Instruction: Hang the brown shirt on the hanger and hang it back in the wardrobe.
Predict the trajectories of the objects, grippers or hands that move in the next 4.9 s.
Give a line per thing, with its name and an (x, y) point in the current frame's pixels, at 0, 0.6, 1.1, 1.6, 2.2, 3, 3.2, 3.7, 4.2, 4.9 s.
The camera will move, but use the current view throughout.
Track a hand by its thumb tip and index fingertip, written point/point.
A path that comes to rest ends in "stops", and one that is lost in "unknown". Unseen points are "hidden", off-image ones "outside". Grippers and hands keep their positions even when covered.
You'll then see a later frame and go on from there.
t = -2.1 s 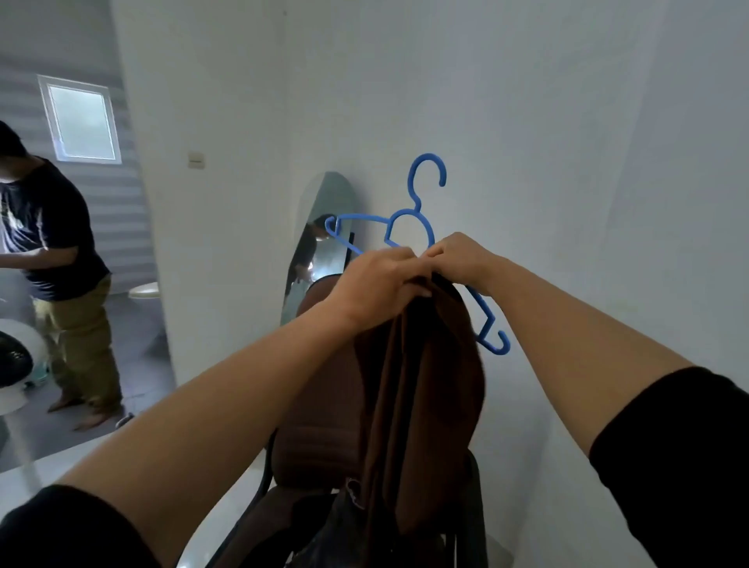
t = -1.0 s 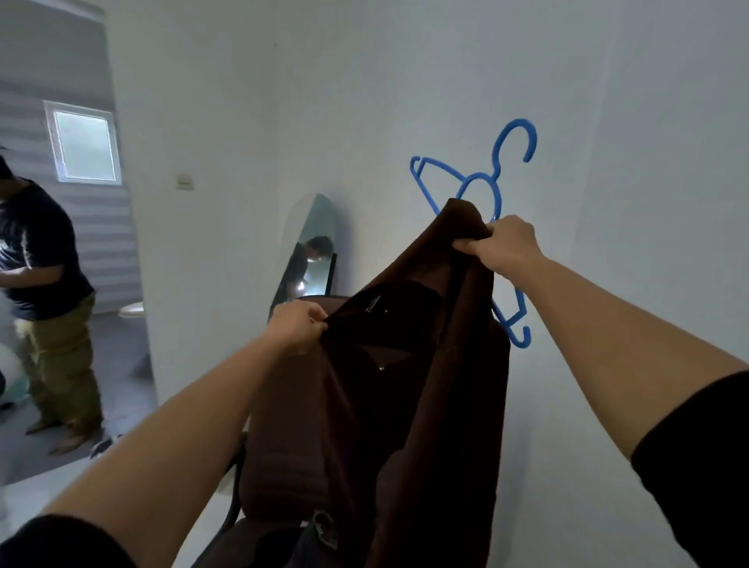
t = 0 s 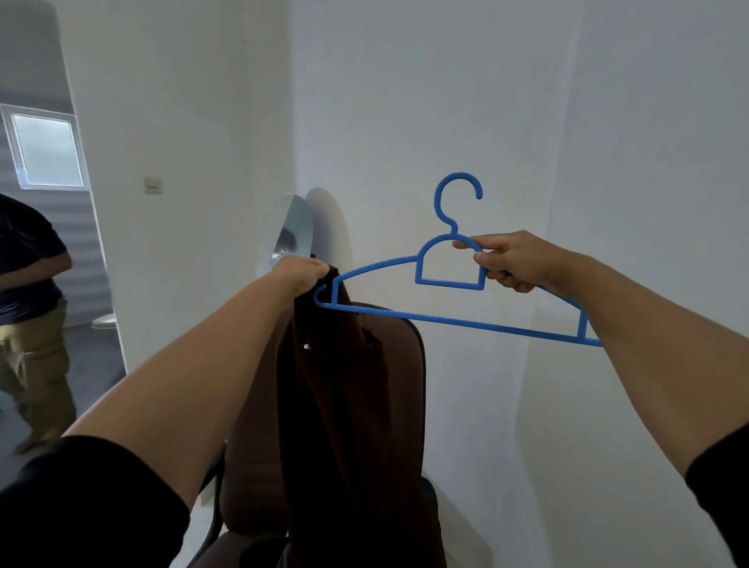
brown long-sleeved shirt: (345, 433) (371, 394) (335, 396) (306, 360) (335, 413) (355, 394) (403, 392) (479, 482) hidden hidden
blue plastic hanger: (452, 267) (404, 242) (373, 233) (307, 196) (315, 247) (366, 215) (419, 203) (601, 215) hidden hidden
left hand: (329, 269)/(328, 274) (398, 179)/(402, 194) (382, 184)/(376, 190) (305, 146)/(299, 145) (324, 203)/(310, 209) (363, 177)/(359, 186) (365, 203)/(363, 206) (518, 194)/(519, 201) outside unknown
right hand: (476, 252)/(455, 247) (418, 234)/(425, 224) (411, 245)/(397, 258) (417, 298)/(397, 296) (361, 246)/(353, 247) (444, 225)/(445, 234) (500, 213)/(500, 221) (593, 266)/(605, 167) unknown

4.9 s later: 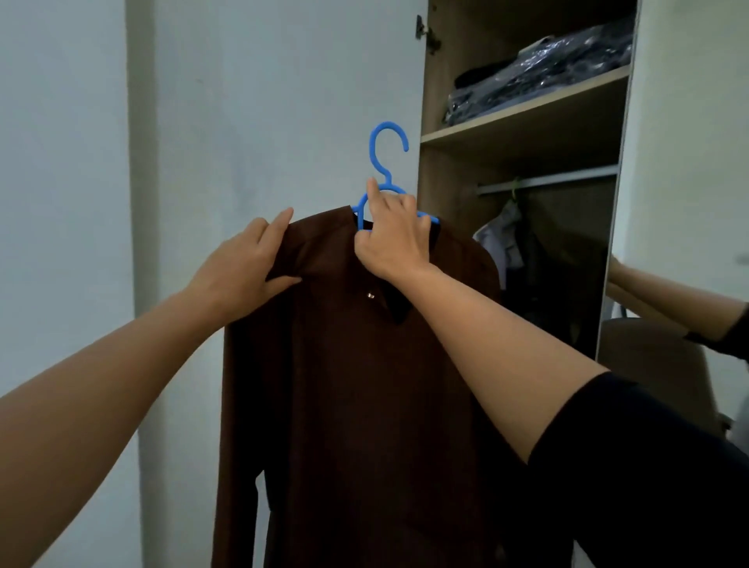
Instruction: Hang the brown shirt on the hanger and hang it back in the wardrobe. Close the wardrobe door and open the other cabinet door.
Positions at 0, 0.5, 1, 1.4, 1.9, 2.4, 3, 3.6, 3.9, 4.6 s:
brown long-sleeved shirt: (369, 416) (390, 368) (439, 338) (477, 302) (495, 292) (504, 314) (524, 337) stops
blue plastic hanger: (380, 211) (431, 215) (486, 205) (525, 192) (543, 200) (551, 210) stops
white wardrobe door: (316, 176) (316, 176) (316, 176) (316, 176) (316, 176) (316, 176) (316, 176) (316, 176) (286, 267) (388, 332)
left hand: (299, 274)/(286, 203) (349, 252)/(350, 207) (399, 244)/(410, 208) (456, 229)/(463, 199) (479, 226)/(488, 199) (475, 255)/(488, 232) (343, 267)/(349, 238) (261, 238)/(233, 196) (253, 247)/(231, 199) (422, 260)/(403, 194)
right hand: (367, 228)/(372, 174) (398, 244)/(433, 184) (459, 232)/(488, 181) (505, 212)/(526, 173) (528, 216)/(544, 186) (535, 241)/(544, 211) (413, 276)/(418, 248) (323, 303)/(324, 277) (308, 314)/(315, 291) (384, 415)/(401, 336)

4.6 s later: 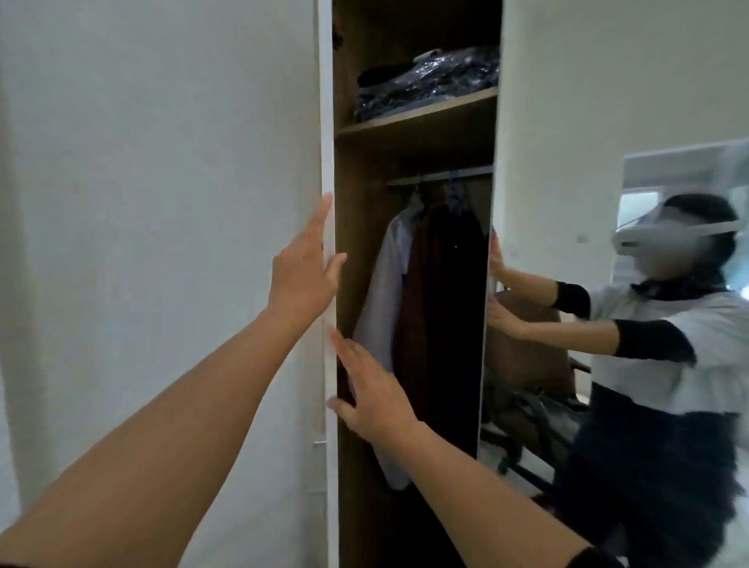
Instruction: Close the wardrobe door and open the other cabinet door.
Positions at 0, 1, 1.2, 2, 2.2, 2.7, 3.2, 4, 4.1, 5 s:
white wardrobe door: (325, 316) (383, 289) (374, 292) (469, 437) stops
left hand: (348, 250)/(327, 189) (488, 273)/(484, 223) (483, 272)/(480, 222) (536, 295)/(533, 249) (692, 368)/(712, 296) outside outside unknown
right hand: (322, 395)/(333, 321) (467, 374)/(473, 321) (466, 378)/(471, 322) (634, 530)/(667, 465) outside outside outside unknown

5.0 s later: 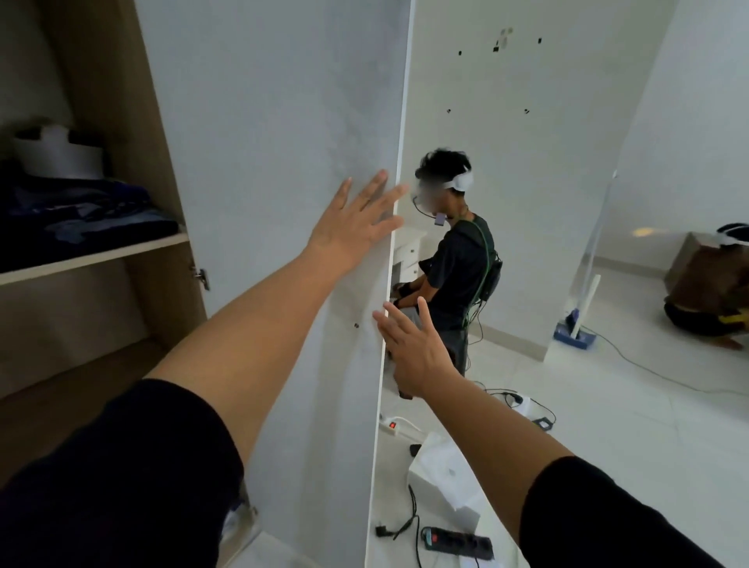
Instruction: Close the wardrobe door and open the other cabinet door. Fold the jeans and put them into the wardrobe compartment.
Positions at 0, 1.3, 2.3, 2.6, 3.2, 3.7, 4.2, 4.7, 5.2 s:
white wardrobe door: (293, 305) (293, 285) hidden hidden hidden hidden hidden hidden hidden
left hand: (354, 229)/(405, 207) outside unknown
right hand: (393, 357)/(377, 314) (31, 396)/(18, 332) unknown

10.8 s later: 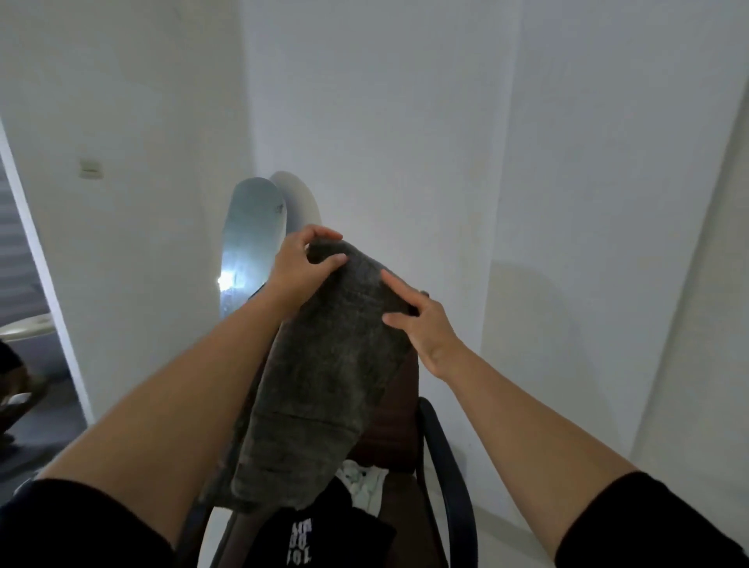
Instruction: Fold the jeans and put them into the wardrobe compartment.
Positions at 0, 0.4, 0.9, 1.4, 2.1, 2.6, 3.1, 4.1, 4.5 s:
dark grey jeans: (322, 369) (398, 471) outside (367, 510) (355, 458) (355, 513) (358, 527) (373, 459) (499, 424)
left hand: (348, 256)/(341, 235) (332, 338)/(333, 291) (337, 425)/(374, 397) (326, 424)/(351, 406) (334, 407)/(341, 380) (340, 531)/(313, 505) (364, 555)/(330, 503) (372, 494)/(343, 427) (501, 477)/(457, 378)
right hand: (382, 315)/(380, 274) (404, 329)/(391, 295) (456, 442)/(425, 401) (402, 436)/(397, 395) (385, 406)/(380, 396) (377, 551)/(380, 562) (367, 553)/(388, 505) (381, 483)/(408, 434) (512, 458)/(556, 401)

